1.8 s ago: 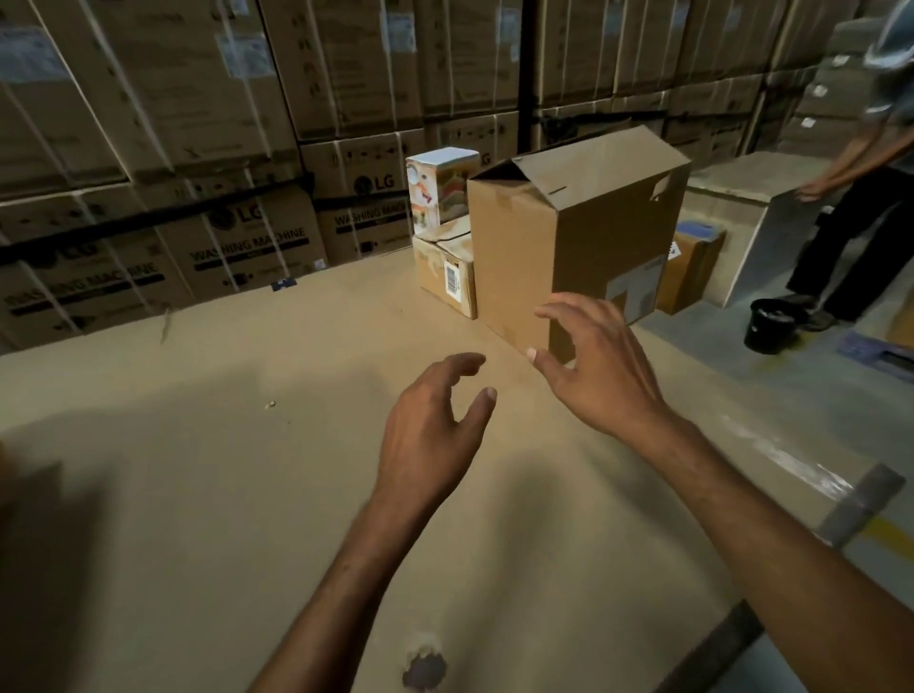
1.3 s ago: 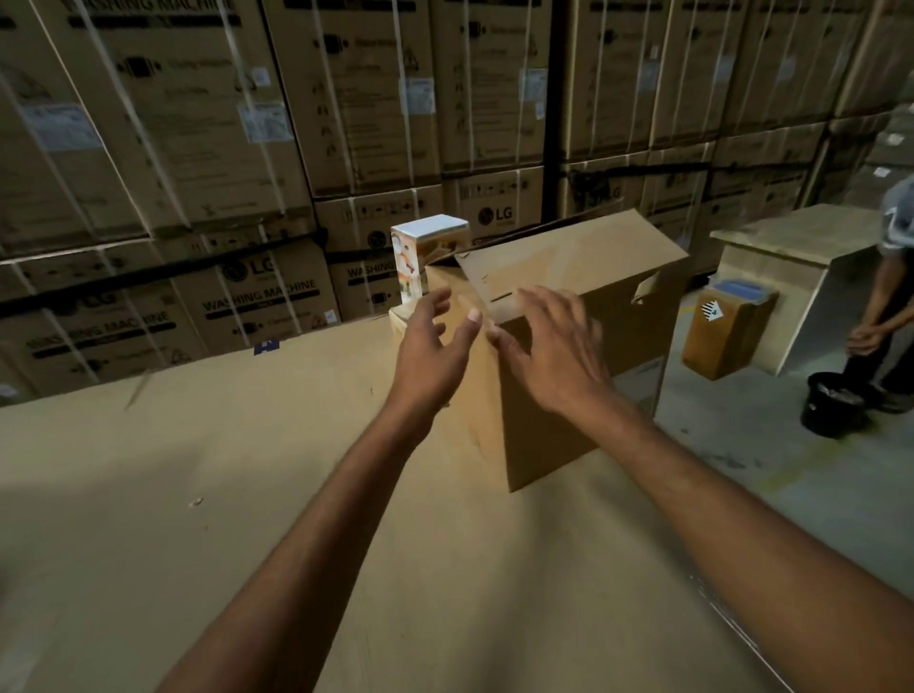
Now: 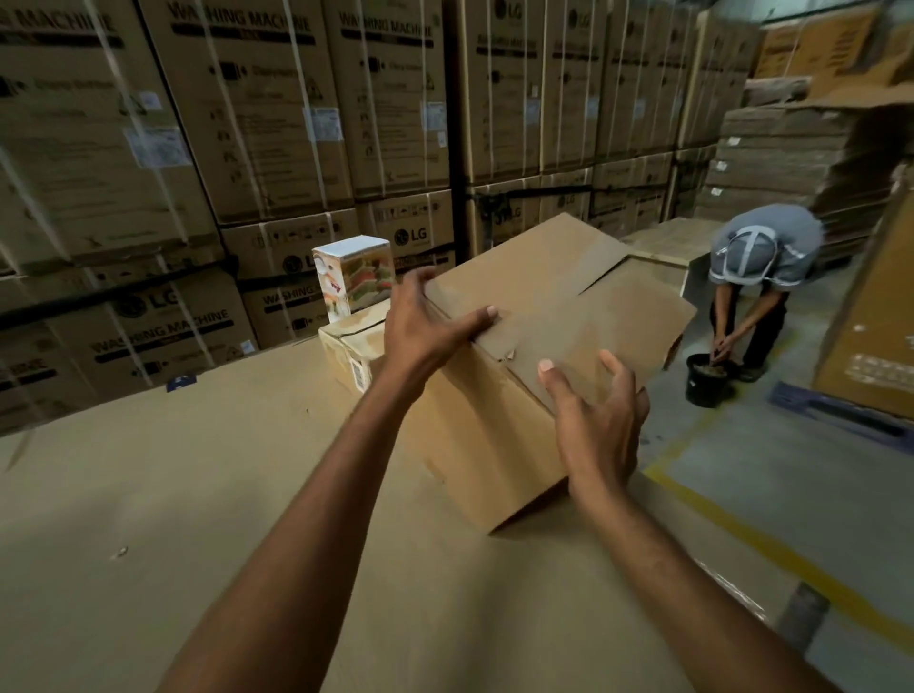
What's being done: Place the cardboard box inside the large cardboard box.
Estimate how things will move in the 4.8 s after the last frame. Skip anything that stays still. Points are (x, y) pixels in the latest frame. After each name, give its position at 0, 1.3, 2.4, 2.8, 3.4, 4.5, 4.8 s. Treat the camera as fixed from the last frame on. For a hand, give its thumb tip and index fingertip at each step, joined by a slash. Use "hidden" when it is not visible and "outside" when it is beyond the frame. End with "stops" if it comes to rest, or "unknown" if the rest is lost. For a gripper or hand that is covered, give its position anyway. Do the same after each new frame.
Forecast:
right hand: (545, 366)/(603, 348) outside unknown

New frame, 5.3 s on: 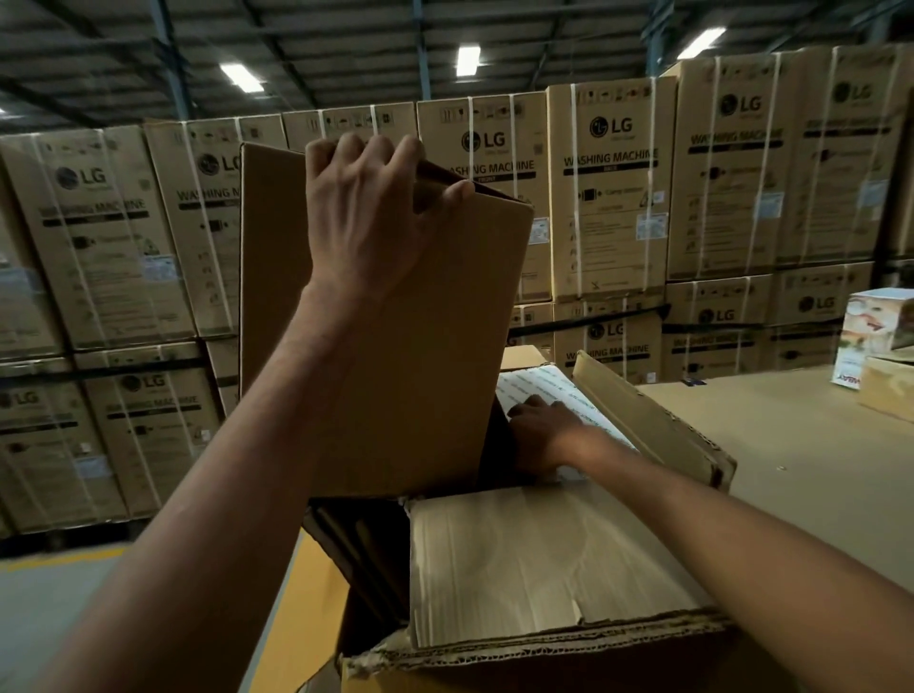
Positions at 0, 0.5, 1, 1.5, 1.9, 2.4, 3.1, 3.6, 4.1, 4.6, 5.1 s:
tall plain brown cardboard box: (386, 326) (385, 323) (396, 330) (379, 336) (417, 301) (528, 335) (527, 407) (522, 442) (516, 442) (509, 443) (520, 419)
large creased cardboard box with white-taped flap: (521, 507) (531, 493) (546, 507) stops
left hand: (469, 187)/(404, 162) (476, 186)/(410, 157) (461, 181)/(429, 160) (316, 112)/(270, 139) (308, 57)/(297, 84) (424, 203)/(407, 210) (445, 313)/(434, 320) (487, 401)/(456, 403) (401, 329)/(399, 332) (398, 413)/(400, 405) (625, 408)/(639, 388)
right hand: (518, 457)/(517, 443) (648, 394)/(648, 384) (570, 160)/(528, 210) (481, 180)/(469, 217) (540, 136)/(525, 168) (613, 198)/(593, 213) (586, 311)/(579, 338) (556, 393)/(555, 397) (429, 389)/(405, 371) (454, 415)/(444, 420) (631, 359)/(630, 332)

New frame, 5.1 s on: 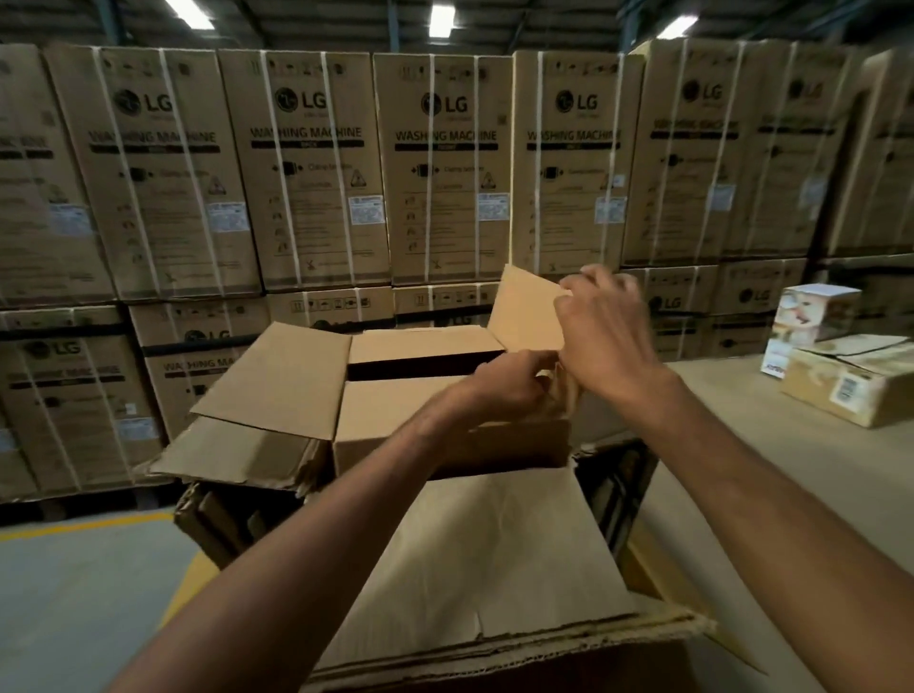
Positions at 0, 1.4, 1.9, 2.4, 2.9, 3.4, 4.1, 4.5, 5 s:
tall plain brown cardboard box: (443, 407) (448, 424) (438, 436) (434, 445) (433, 462) (438, 445) (433, 382) stops
left hand: (551, 398)/(568, 377) (415, 473)/(416, 463) (407, 410)/(412, 397) (406, 348)/(407, 298) (391, 336)/(392, 332) (391, 345)/(393, 329) (568, 420)/(543, 363) outside outside
right hand: (563, 346)/(564, 316) (506, 465)/(491, 469) (469, 383)/(449, 366) (466, 347)/(445, 297) (458, 350)/(450, 334) (471, 351)/(464, 316) (585, 432)/(581, 400) outside outside

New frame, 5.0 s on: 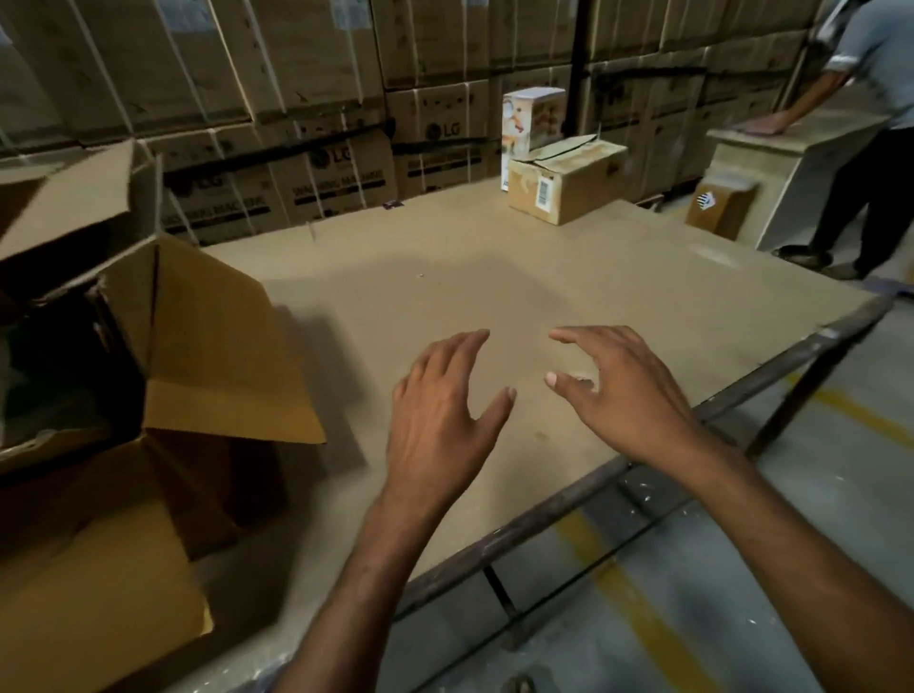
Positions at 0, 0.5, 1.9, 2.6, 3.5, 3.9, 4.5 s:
small worn cardboard box with barcode: (566, 179) (566, 179) (579, 171) (576, 192) (510, 132) outside outside
left hand: (519, 381)/(491, 325) (593, 270)/(576, 241) (550, 161)/(535, 164) (572, 181)/(547, 189) (575, 199)/(504, 163) (430, 73)/outside outside
right hand: (553, 370)/(552, 328) (609, 273)/(605, 246) (567, 192)/(567, 173) (606, 187)/(609, 185) (596, 194)/(589, 104) (480, 99)/outside outside

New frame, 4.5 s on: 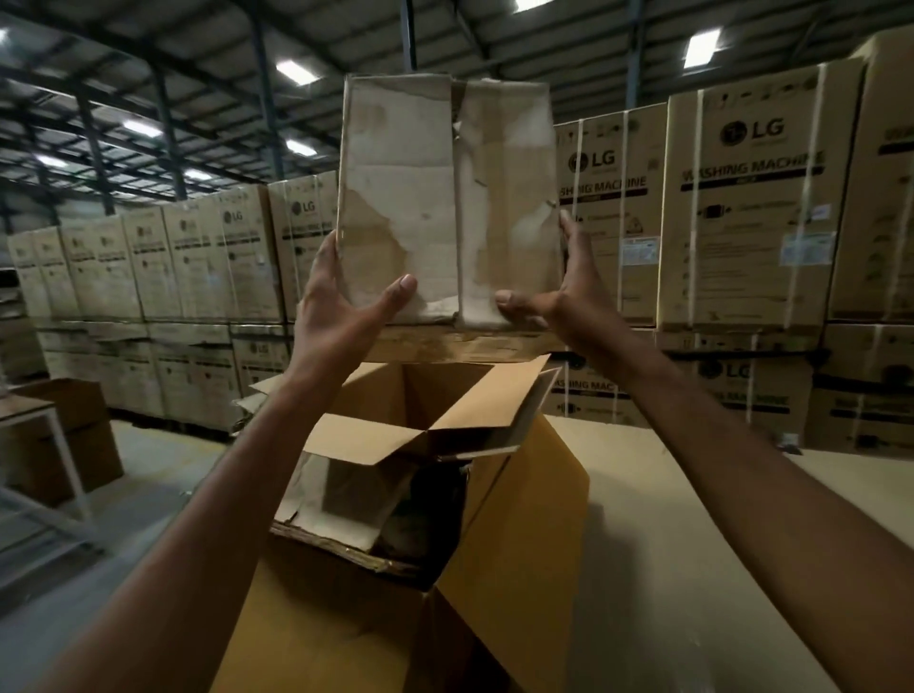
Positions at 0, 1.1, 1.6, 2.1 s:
small worn cardboard box with barcode: (450, 214) (393, 348) (372, 358) (379, 387)
left hand: (417, 279)/(347, 229) (352, 328)/(360, 322) (341, 346)/(340, 354) (354, 373)/(357, 372)
right hand: (495, 302)/(554, 213) (409, 346)/(431, 331) (394, 366)/(404, 352) (395, 387)/(418, 381)

